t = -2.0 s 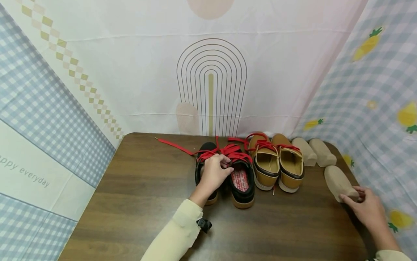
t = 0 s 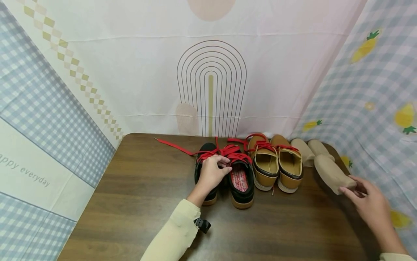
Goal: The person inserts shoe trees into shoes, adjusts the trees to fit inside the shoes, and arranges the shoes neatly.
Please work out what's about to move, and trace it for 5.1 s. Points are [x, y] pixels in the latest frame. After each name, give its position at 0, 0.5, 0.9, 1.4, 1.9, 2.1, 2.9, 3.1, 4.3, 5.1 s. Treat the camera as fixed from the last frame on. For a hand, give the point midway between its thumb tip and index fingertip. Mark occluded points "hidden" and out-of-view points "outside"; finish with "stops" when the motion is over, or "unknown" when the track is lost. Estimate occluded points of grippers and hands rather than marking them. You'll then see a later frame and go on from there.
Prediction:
beige shoe tree: [333, 175] [324, 168] [318, 166] [309, 163] [298, 165] [293, 167] [282, 173] [279, 174] [264, 180] [257, 182]
right hand: [345, 182] [338, 175] [332, 173] [324, 171] [314, 171] [310, 172] [299, 176] [296, 177] [280, 184] [270, 188]

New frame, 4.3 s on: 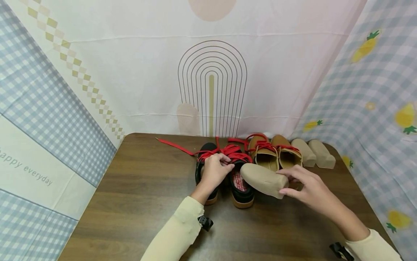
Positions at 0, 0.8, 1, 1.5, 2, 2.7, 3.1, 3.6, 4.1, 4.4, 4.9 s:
beige shoe tree: [264, 180] [257, 181] [256, 182] [251, 182] [246, 182] [245, 181] [244, 180] [243, 179] [242, 178] stops
right hand: [280, 183] [270, 187] [268, 188] [261, 188] [253, 189] [250, 186] [248, 183] [246, 181] [245, 177] [245, 175] [243, 172]

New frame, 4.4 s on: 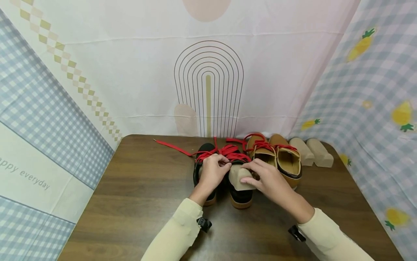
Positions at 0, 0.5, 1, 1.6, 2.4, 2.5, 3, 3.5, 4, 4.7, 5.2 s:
right hand: [243, 175] [241, 172] [240, 170] [238, 171] [239, 169] [239, 170] [239, 171] [239, 171] [238, 170] [240, 168] [240, 167]

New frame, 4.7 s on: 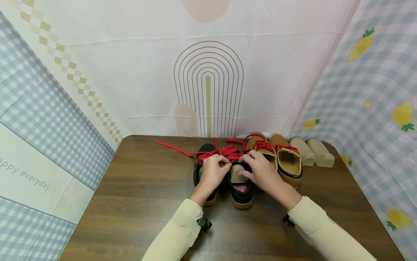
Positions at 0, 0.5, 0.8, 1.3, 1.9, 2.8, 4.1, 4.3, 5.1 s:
beige shoe tree: [238, 174] [239, 174] [240, 175] [238, 174] [238, 173] [210, 156] stops
black shoe with red laces: [240, 180] [240, 180] [239, 180] [239, 180] [238, 179] [238, 178] [233, 178] [232, 177] [228, 177]
left hand: [232, 163] [232, 163] [232, 163] [232, 164] [232, 164] [216, 159] [199, 173] stops
right hand: [240, 169] [240, 167] [240, 167] [240, 166] [240, 165] [250, 173] [245, 180] [244, 179] [241, 173]

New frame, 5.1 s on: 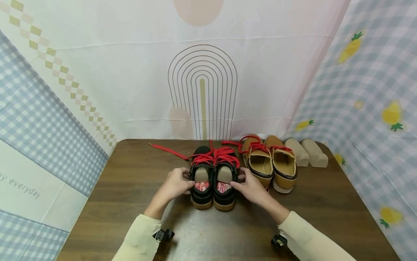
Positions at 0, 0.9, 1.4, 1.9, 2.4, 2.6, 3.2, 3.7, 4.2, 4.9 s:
black shoe with red laces: [224, 179] [216, 174] [211, 171] [204, 167] [199, 165] [197, 164] [196, 163] [198, 161] stops
black shoe with red laces: [202, 178] [193, 173] [188, 171] [182, 168] [177, 165] [176, 164] stops
left hand: [195, 177] [186, 175] [181, 172] [174, 168] [169, 164] [168, 163] [167, 160] [167, 159] [168, 158] [173, 152]
right hand: [237, 175] [227, 170] [221, 166] [214, 162] [208, 160] [207, 159] [206, 158] [207, 157] [209, 157] [235, 156]

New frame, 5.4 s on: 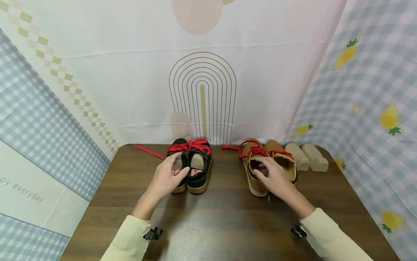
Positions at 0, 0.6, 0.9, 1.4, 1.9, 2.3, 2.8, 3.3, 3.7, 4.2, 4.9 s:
tan shoe with red laces: [257, 168] [257, 168] [258, 169] [258, 169] [253, 170] [247, 172] [241, 174] [234, 175] [230, 175] stops
tan shoe with red laces: [283, 167] [283, 167] [281, 169] [280, 169] [276, 171] [271, 173] [264, 175] [257, 175] [252, 175] stops
left hand: [187, 160] [207, 165] [216, 166] [219, 166] [221, 164] [224, 164] [227, 164] [226, 165] [224, 164] stops
right hand: [255, 164] [273, 163] [272, 165] [271, 164] [266, 166] [261, 169] [253, 170] [246, 172] [241, 171] [239, 170] [244, 168]

